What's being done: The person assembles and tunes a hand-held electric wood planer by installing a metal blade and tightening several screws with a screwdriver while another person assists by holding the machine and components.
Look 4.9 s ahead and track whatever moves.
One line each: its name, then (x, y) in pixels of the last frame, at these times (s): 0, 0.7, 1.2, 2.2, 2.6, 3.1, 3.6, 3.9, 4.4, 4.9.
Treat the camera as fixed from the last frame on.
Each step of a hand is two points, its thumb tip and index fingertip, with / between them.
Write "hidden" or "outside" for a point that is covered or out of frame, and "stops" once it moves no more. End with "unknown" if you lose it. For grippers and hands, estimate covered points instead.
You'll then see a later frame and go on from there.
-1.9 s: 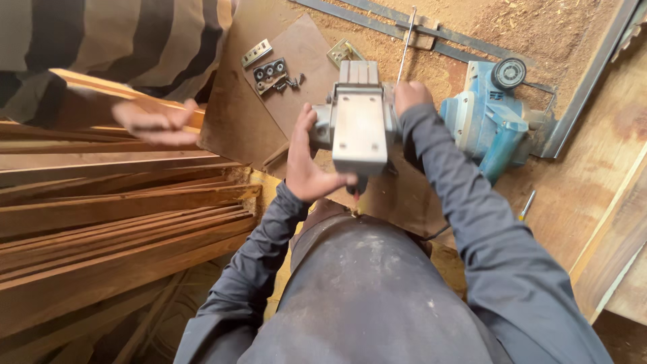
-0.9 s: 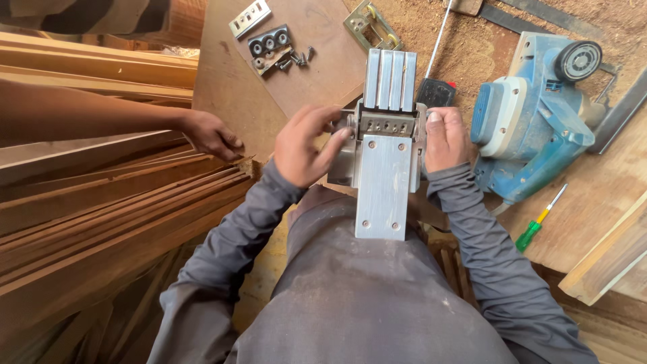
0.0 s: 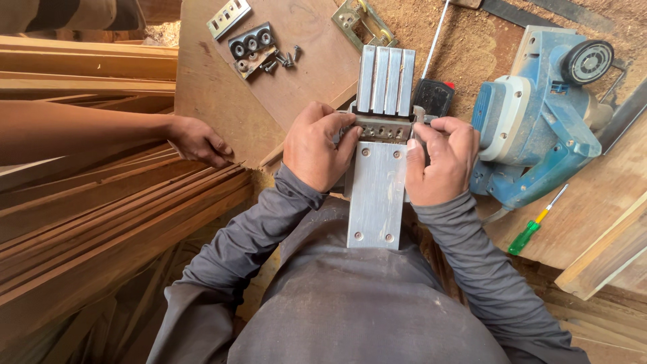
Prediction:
slotted metal planer blade: (383, 129) (382, 129) (381, 130) (384, 128) (386, 127) (379, 125) (377, 132) (396, 138) (398, 153) (394, 162)
left hand: (356, 130)/(351, 117) (353, 132)/(349, 126) (355, 133)/(349, 128) (359, 129)/(358, 124) (365, 133)/(370, 125) (367, 128)/(363, 127) (359, 132)/(370, 121) (359, 145)/(343, 101) (395, 167)/(395, 142) (394, 176)/(391, 155)
right hand: (412, 144)/(418, 128) (414, 153)/(415, 136) (411, 137)/(415, 135) (424, 122)/(429, 118) (407, 134)/(409, 123) (393, 133)/(391, 127) (395, 137)/(395, 132) (424, 155)/(429, 149) (460, 320)/(473, 300) (459, 336)/(474, 316)

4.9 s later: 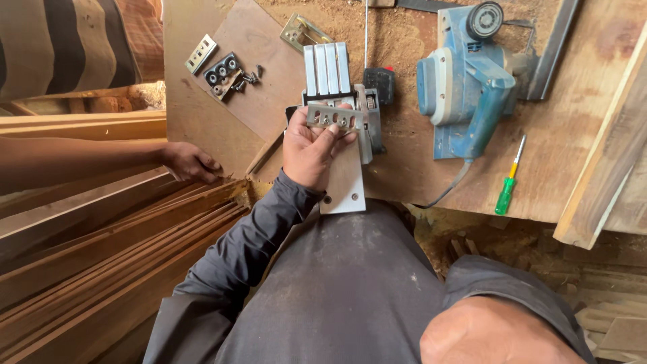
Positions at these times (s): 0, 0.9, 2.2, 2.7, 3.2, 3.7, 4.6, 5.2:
electric planer with silver sole: (342, 129) (342, 129) (342, 129) (342, 129) (342, 129) (342, 129) (342, 128) (365, 132)
slotted metal planer blade: (335, 118) (335, 122) (340, 126) (342, 128) (345, 129) (346, 129) (353, 131) (343, 134)
green and yellow screwdriver: (511, 175) (513, 183) (389, 197) (393, 186) (395, 193) (392, 199) (419, 194) (417, 182)
left hand: (334, 126)/(327, 109) (334, 133)/(329, 115) (342, 136)/(336, 127) (343, 138)/(338, 129) (345, 140)/(342, 133) (346, 141)/(344, 136) (355, 141)/(348, 127) (345, 146)/(338, 135)
right hand: (404, 235)/(410, 211) (489, 200)/(515, 196) (411, 221)/(417, 200) (419, 209)/(414, 195) (418, 215)/(426, 192) (413, 221)/(411, 199) (396, 205)/(405, 200) (397, 199)/(406, 194)

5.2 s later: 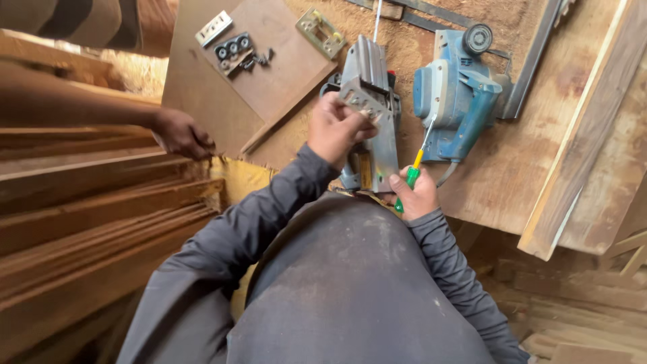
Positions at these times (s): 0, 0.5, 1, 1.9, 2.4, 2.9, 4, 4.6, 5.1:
slotted metal planer blade: (363, 102) (319, 140) (280, 159) (266, 143) (266, 144) (268, 142) (263, 143) (263, 143) (268, 142)
green and yellow screwdriver: (417, 164) (420, 163) (364, 191) (329, 177) (329, 178) (326, 180) (341, 180) (331, 182) (343, 188)
left hand: (363, 112)/(357, 103) (321, 146)/(315, 140) (282, 164)/(274, 157) (268, 147)/(262, 144) stops
right hand: (396, 180)/(404, 177) (404, 176)/(409, 173) (364, 204)/(360, 178) (347, 191)/(316, 174) (351, 194)/(315, 176) (349, 195)/(313, 178) (350, 196)/(328, 179) (347, 197)/(317, 179) (354, 200)/(330, 184)

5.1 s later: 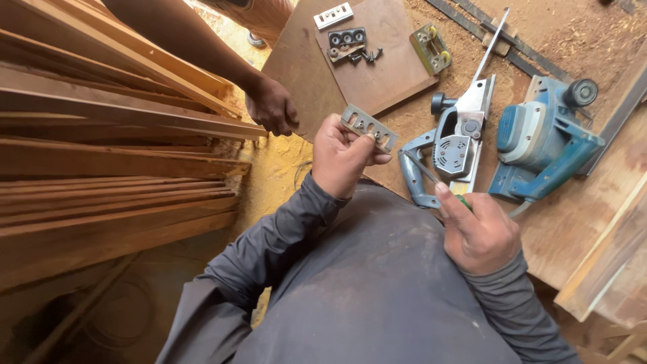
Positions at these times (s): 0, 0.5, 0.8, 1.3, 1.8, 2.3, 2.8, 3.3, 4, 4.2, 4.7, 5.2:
slotted metal planer blade: (369, 128) (369, 121) (369, 122) (370, 121) (372, 127) (372, 126) (370, 127) (371, 126) (373, 120) (374, 123) (380, 126) (403, 138)
green and yellow screwdriver: (445, 189) (458, 180) (465, 183) (463, 180) (430, 181) (430, 180) (449, 192) (434, 188) (496, 206) (512, 211) (507, 219) (506, 226)
left hand: (369, 134)/(364, 127) (368, 131)/(362, 120) (369, 131)/(362, 119) (370, 130)/(364, 120) (373, 134)/(365, 127) (373, 132)/(365, 126) (371, 130)/(365, 124) (372, 131)/(363, 126) (371, 129)/(365, 120) (374, 133)/(366, 123) (379, 135)/(374, 124) (398, 147)/(396, 135)
right hand: (445, 205)/(440, 181) (453, 202)/(464, 179) (458, 202)/(470, 179) (456, 198)/(468, 175) (430, 199)/(427, 174) (436, 199)/(425, 174) (449, 209)/(447, 186) (436, 207)/(430, 186) (482, 218)/(509, 192) (493, 222)/(527, 196) (484, 228)/(504, 210) (475, 222)/(488, 220)

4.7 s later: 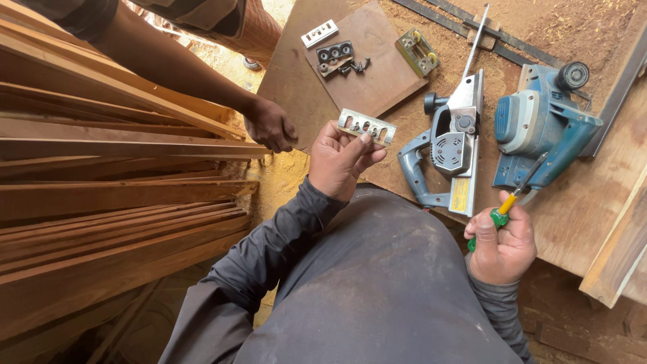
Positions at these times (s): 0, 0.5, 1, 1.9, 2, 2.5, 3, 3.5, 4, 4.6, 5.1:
electric planer with silver sole: (452, 143) (452, 143) (452, 143) (450, 133) (440, 136) (432, 143) (408, 138) (417, 134) (421, 117) (418, 125) (418, 125)
slotted metal planer blade: (366, 127) (389, 136) (448, 151) (510, 148) (514, 144) (504, 130) (446, 116) (437, 112) (433, 96) (428, 98) (427, 95)
green and yellow screwdriver: (506, 205) (504, 212) (511, 175) (572, 168) (575, 165) (564, 150) (498, 122) (491, 112) (483, 100) (471, 96) (443, 94)
left hand: (365, 137)/(361, 127) (386, 145)/(382, 134) (443, 159)/(440, 148) (458, 149)/(421, 106) (462, 150)/(413, 112) (417, 141)/(395, 101) (388, 130)/(377, 112) (399, 124)/(386, 93) (414, 89)/(415, 85) (409, 94)/(406, 98) (412, 92)/(407, 95)
right hand: (484, 216)/(503, 196) (472, 211)/(485, 207) (471, 177)/(493, 174) (533, 164)/(552, 165) (536, 161)/(555, 163) (524, 149)/(546, 149) (467, 125)/(484, 124) (460, 120)/(476, 114) (454, 108)/(469, 104) (449, 105)/(463, 103) (439, 100)/(446, 90)

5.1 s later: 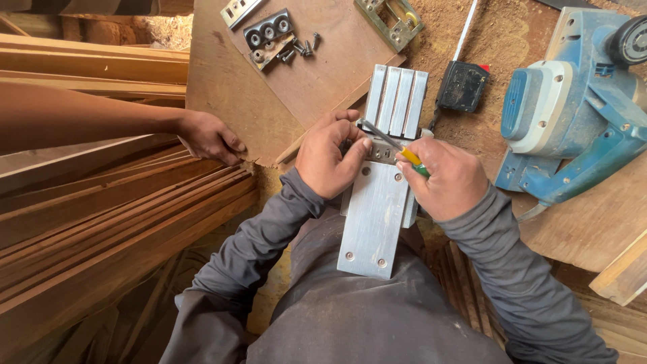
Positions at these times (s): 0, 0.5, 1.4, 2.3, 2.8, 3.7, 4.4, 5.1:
green and yellow screwdriver: (406, 155) (394, 153) (392, 158) (386, 153) (463, 130) (449, 121) (450, 127) (451, 128)
left hand: (365, 143)/(359, 143) (366, 142)/(360, 136) (364, 146)/(357, 135) (365, 145)/(354, 127) (368, 148)/(361, 122) (368, 152)/(384, 142) (362, 154)/(383, 150) (365, 150)/(372, 125)
right hand: (400, 163)/(410, 151) (395, 163)/(403, 148) (402, 167)/(398, 147) (403, 159)/(399, 143) (431, 148)/(452, 140) (419, 152)/(449, 134) (417, 151)/(446, 140) (422, 152)/(449, 142)

